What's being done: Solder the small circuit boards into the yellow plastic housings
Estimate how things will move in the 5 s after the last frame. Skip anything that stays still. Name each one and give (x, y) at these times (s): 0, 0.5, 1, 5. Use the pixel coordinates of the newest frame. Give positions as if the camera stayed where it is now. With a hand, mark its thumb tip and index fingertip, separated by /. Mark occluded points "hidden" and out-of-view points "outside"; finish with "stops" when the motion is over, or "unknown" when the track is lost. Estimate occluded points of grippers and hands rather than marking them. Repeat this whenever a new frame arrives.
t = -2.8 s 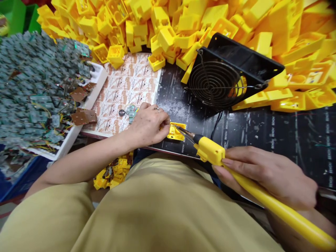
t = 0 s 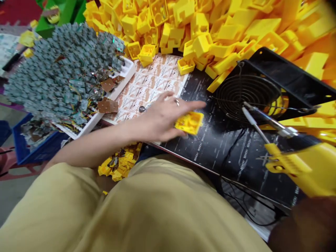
yellow plastic housing: (190, 122) (198, 134) (202, 142) hidden
left hand: (185, 133)/(202, 112) (192, 143)/(207, 122) (194, 138)/(190, 136) (268, 61)/(300, 57)

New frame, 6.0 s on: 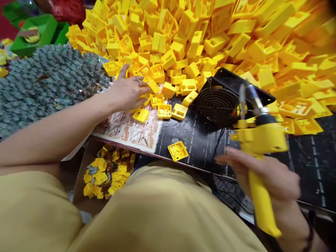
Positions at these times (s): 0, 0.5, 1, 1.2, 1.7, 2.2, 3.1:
yellow soldering gun: (261, 142) (212, 136) (205, 133) (190, 131) (200, 135) (203, 135) (211, 128)
yellow plastic housing: (178, 150) (191, 151) (190, 148) (185, 148) (196, 149) (198, 149) (198, 147)
yellow plastic housing: hidden (169, 141) (174, 142) (173, 142) (184, 144) (187, 145) (183, 144)
yellow plastic housing: (141, 115) (141, 115) (141, 115) (144, 115) (160, 136) (167, 141) (169, 142)
left hand: (148, 97)/(150, 94) (161, 145)/(168, 148) (167, 146)/(172, 124) (143, 122)/(150, 114) (157, 146)/(161, 126) (162, 151)/(178, 135) (71, 60)/(75, 66)
right hand: (226, 161)/(218, 151) (189, 158)/(190, 145) (185, 155)/(188, 141) (176, 155)/(177, 141) (185, 154)/(184, 142) (189, 150)/(187, 138) (191, 148)/(193, 132)

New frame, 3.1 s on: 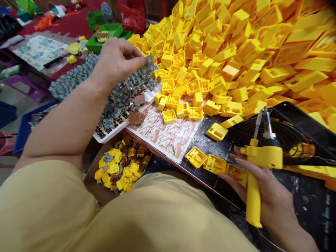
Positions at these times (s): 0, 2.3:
left hand: (145, 62)/(144, 67) (188, 152)/(187, 155)

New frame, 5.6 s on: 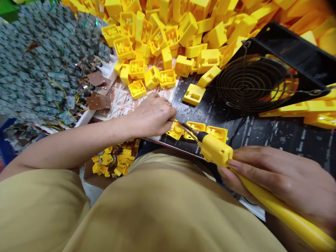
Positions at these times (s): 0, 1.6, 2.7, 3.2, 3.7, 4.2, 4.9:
yellow soldering gun: (220, 154) hidden (276, 111) (255, 136) (241, 153) (235, 151) (240, 151)
yellow plastic housing: (216, 134) hidden (205, 132) stops
small green circuit board: hidden (17, 44) (204, 125) hidden hidden hidden hidden
left hand: (168, 121)/(165, 122) (11, 45)/(11, 24) (224, 108)/(226, 106) (176, 121)/(175, 123) (178, 118)/(175, 118) stops

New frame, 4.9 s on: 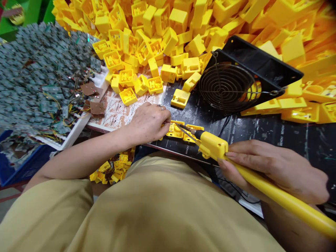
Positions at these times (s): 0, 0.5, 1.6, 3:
yellow soldering gun: (217, 148) (225, 153) (224, 155) (218, 150)
right hand: (219, 160)/(223, 159) (228, 165)/(232, 159) (222, 166)/(235, 169) (223, 163)/(225, 160)

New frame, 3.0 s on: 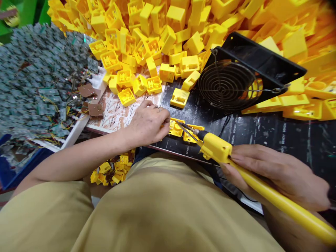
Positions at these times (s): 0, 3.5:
yellow soldering gun: (220, 150) (227, 164)
yellow plastic housing: (194, 134) (185, 130)
left hand: (167, 122)/(165, 123) (172, 127)/(170, 129)
right hand: (224, 164)/(227, 161) (228, 177)/(233, 177)

